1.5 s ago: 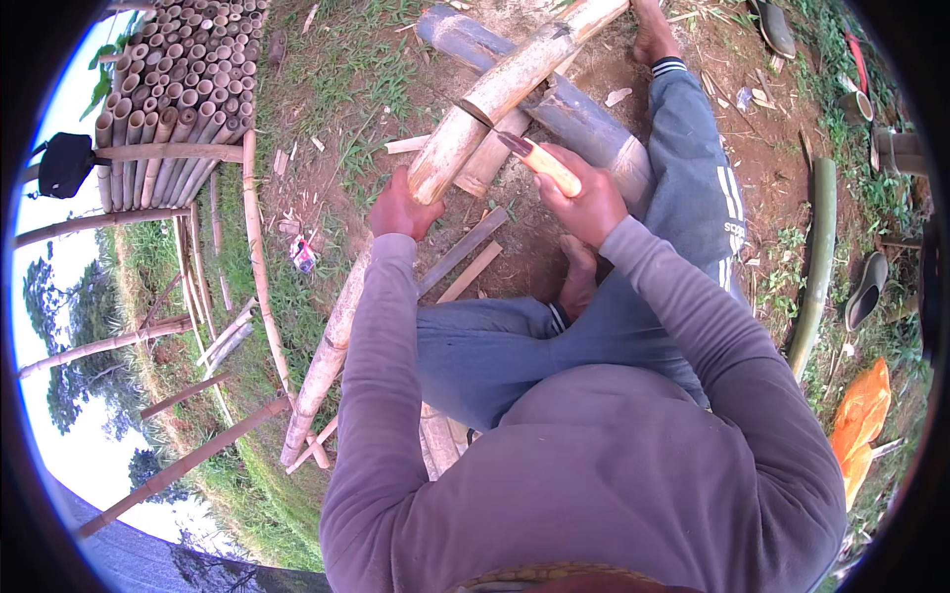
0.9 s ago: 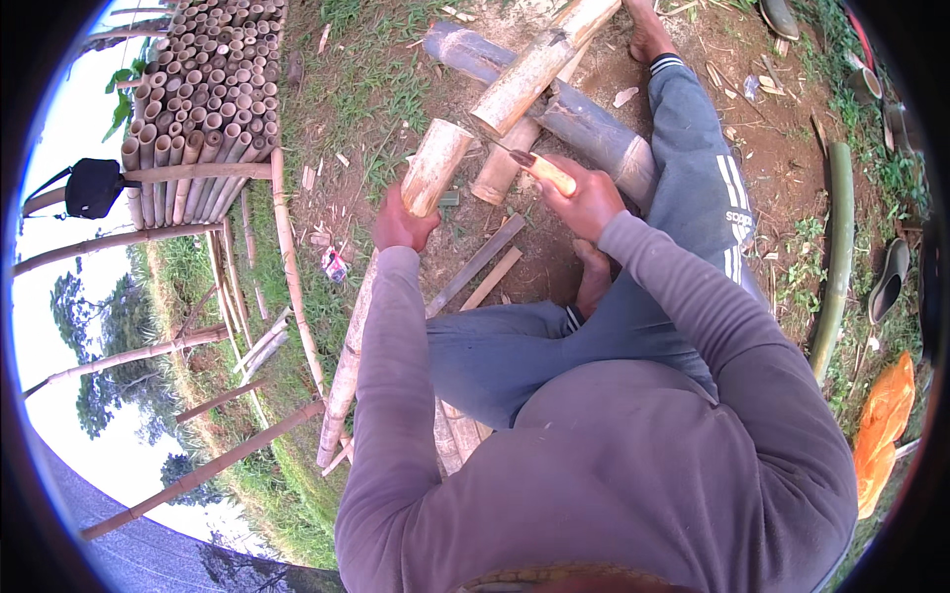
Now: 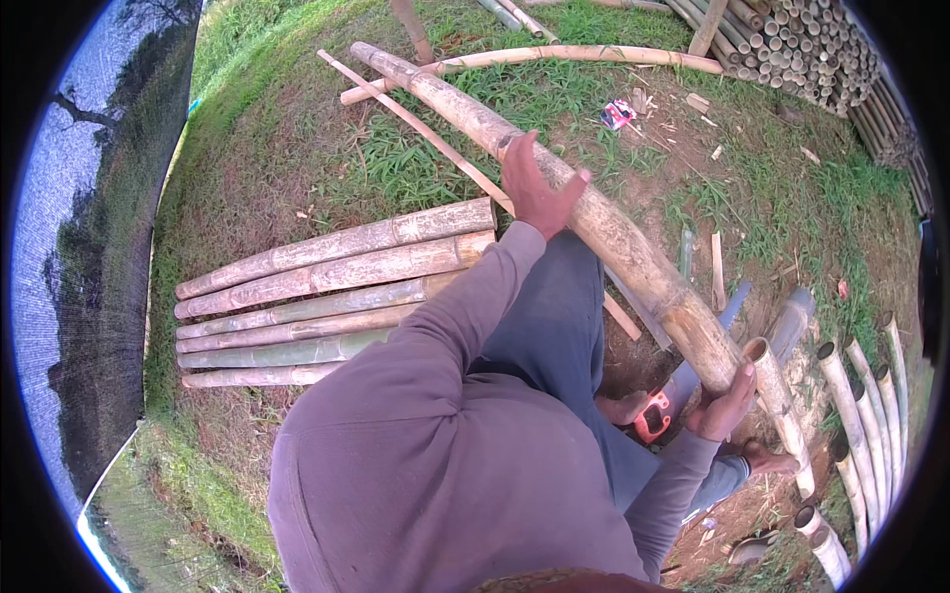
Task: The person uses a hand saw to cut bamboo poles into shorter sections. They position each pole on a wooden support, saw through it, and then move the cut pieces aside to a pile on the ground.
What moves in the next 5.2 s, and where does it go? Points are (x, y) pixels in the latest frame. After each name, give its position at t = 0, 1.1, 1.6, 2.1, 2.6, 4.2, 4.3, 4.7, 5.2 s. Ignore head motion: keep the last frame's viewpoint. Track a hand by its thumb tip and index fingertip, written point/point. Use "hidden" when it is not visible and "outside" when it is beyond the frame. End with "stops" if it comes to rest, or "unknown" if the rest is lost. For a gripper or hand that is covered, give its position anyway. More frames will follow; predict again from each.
thick tan bamboo section: (572, 200) (358, 272) (332, 301) (336, 317) (336, 317) (336, 317) (336, 317) (336, 317) hidden
pale peeled bamboo section: (781, 415) (781, 415) (781, 415) (781, 415) (793, 425) (687, 274) (687, 274) (687, 274) (697, 284)
flat bamboo measuring slat: (631, 301) (631, 301) (631, 301) (631, 301) (631, 301) (621, 249) (623, 246) (631, 253) (662, 263)
left hand: (582, 171)/(532, 133) (356, 249)/(363, 262) (374, 266)/(356, 257) (577, 198)/(570, 168) (728, 347)/(759, 326) (675, 356)/(696, 343) (672, 352)/(694, 340) (679, 342)/(704, 331) (696, 323)/(718, 308)
right hand: (752, 367)/(748, 353) (680, 214)/(682, 235) (597, 278)/(609, 262) (673, 431)/(676, 430) (657, 416)/(665, 410) (697, 393)/(718, 376) (699, 394)/(719, 377) (710, 388)/(729, 370) (731, 366)/(749, 351)

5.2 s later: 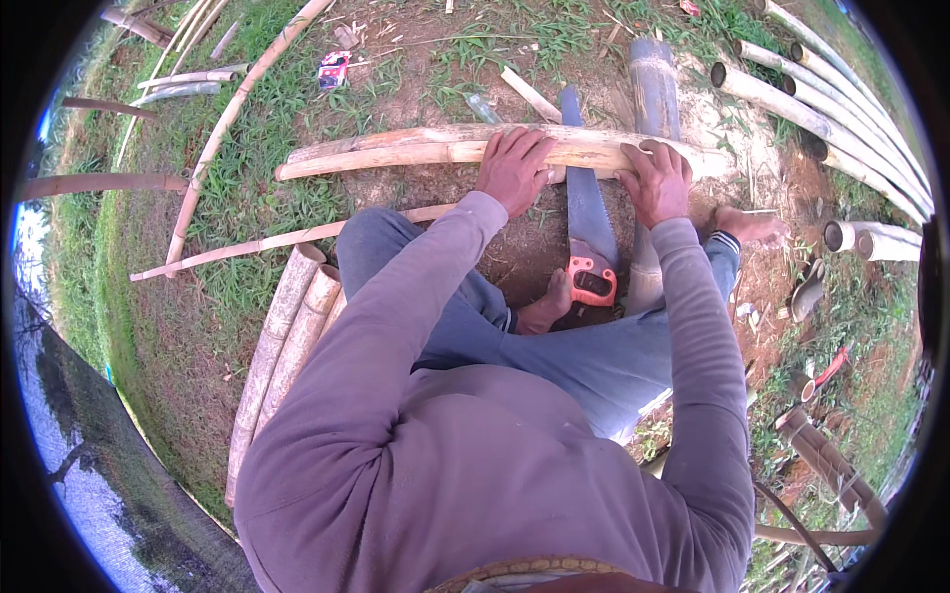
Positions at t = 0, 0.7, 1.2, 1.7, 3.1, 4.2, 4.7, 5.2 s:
hand saw with orange handle: (586, 215) (577, 210) (592, 230) (681, 328) (663, 247) (670, 202) (720, 210) (716, 209)
pale peeled bamboo section: (512, 139) (529, 144) (530, 137) (524, 137) (524, 138) (516, 136) (554, 139) (553, 141)
flat bamboo measuring slat: (468, 151) (484, 146) (486, 136) (502, 134) (522, 147) (606, 192) stops
left hand: (545, 172)/(553, 140) (538, 162)/(549, 139) (531, 154)/(542, 132) (524, 152)/(534, 130) (525, 155)/(535, 134) (537, 162)/(549, 121) (608, 170)/(610, 129) (613, 168)/(613, 135)
right hand: (621, 176)/(625, 148) (580, 301)/(584, 291) (590, 324)/(598, 305) (690, 422)/(707, 414) (656, 280)/(667, 282) (665, 273)/(692, 259) (717, 271)/(738, 256) (716, 277)/(732, 263)

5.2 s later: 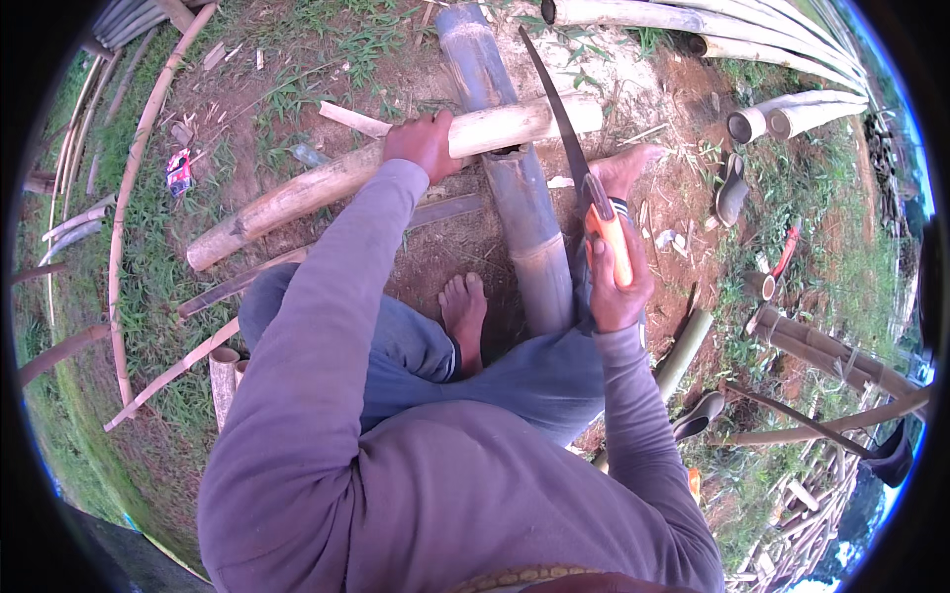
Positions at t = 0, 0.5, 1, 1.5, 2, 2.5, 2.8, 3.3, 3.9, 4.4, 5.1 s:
hand saw with orange handle: (576, 160) (576, 161) (578, 167) (580, 177) (580, 182) (587, 197) (579, 179) (581, 183) (588, 228) (588, 233) (571, 122)
right hand: (599, 237)/(615, 212) (602, 241)/(617, 215) (599, 244)/(618, 219) (603, 257)/(622, 232) (601, 261)/(619, 234) (607, 275)/(624, 249) (603, 263)/(619, 237) (605, 272)/(623, 245) (605, 313)/(622, 285) (602, 319)/(623, 293) (584, 192)/(600, 186)

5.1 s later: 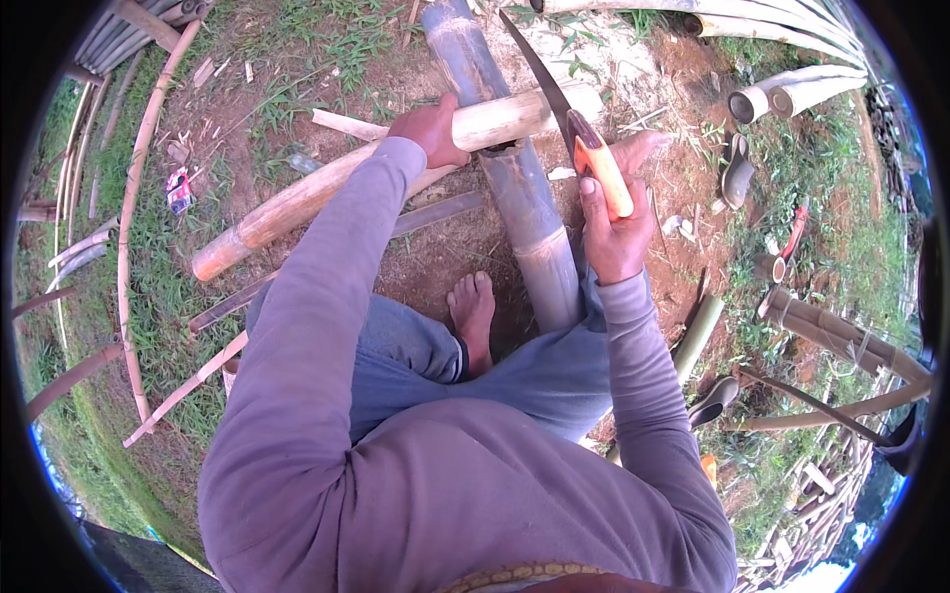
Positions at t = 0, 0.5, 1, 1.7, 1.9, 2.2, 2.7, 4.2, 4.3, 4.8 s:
hand saw with orange handle: (564, 113) (600, 228) (598, 225) (568, 120) (578, 168) (567, 127) (563, 120) (565, 116) (570, 148) (567, 146)
right hand: (583, 184)/(599, 177) (611, 314)/(620, 307) (606, 311)/(617, 305) (587, 208)/(597, 210) (592, 254)/(602, 253) (583, 206)/(594, 212) (577, 189)/(591, 192) (585, 187)/(604, 165) (596, 215)/(614, 192) (596, 216)/(617, 193)

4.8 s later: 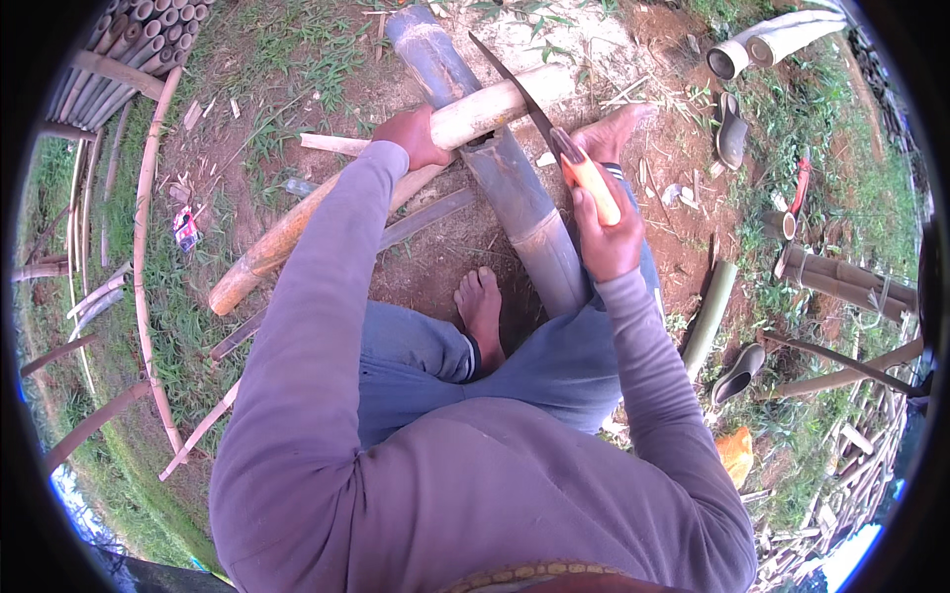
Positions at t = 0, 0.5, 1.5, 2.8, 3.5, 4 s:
hand saw with orange handle: (548, 130) (546, 131) (581, 192) (674, 196) stops
pale peeled bamboo section: (374, 160) (372, 164) (371, 158) (440, 135) (391, 171) hidden
short bamboo offcut: hidden hidden (543, 86) (597, 81) hidden hidden
left hand: (445, 160)/(431, 119) (446, 158)/(423, 123) (448, 158)/(429, 121) (433, 164)/(417, 129) (386, 106)/(384, 45) unknown
right hand: (583, 195)/(602, 168) (573, 185)/(591, 159) (609, 266)/(616, 259) (571, 91)/(604, 85) (768, 558)/(768, 552) (623, 407)/(768, 413)

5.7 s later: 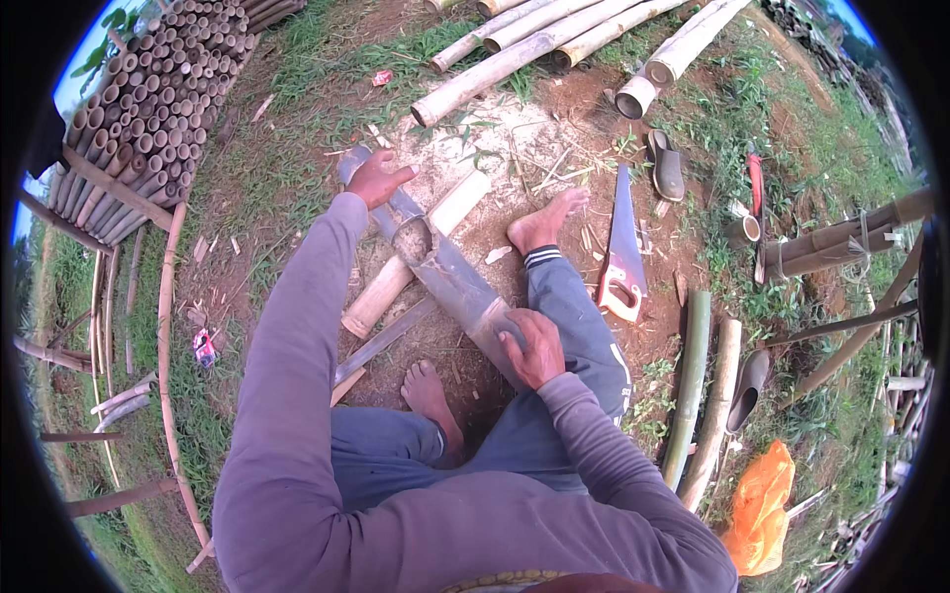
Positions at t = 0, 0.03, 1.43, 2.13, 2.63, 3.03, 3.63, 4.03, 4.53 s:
flat bamboo measuring slat: (364, 354) (364, 354) (364, 354) (364, 354) (364, 354) (328, 392) (287, 431) (291, 387) (277, 403)
long thin bamboo strip: (208, 550) (208, 550) (208, 550) (208, 550) (208, 550) (208, 550) (208, 550) (224, 497) (243, 482)
long grey bamboo pole: (542, 42) (542, 42) (539, 67) (368, 216) (342, 227) (304, 295) stops
left hand: (410, 176)/(388, 157) (415, 162)/(393, 150) (357, 257)/(317, 205) (246, 429)/(192, 363) (237, 417)/(218, 374) (234, 434)/(219, 410) (248, 444)/(235, 465) (308, 434)/(290, 427) (312, 437)/(299, 417)
right hand: (517, 332)/(523, 310) (512, 335)/(519, 313) (510, 286)/(512, 284) (282, 292)/(281, 299) (372, 408)/(372, 384) (431, 343)/(412, 311) (423, 339)/(418, 330) (384, 337)/(367, 320) (373, 369)/(339, 346)

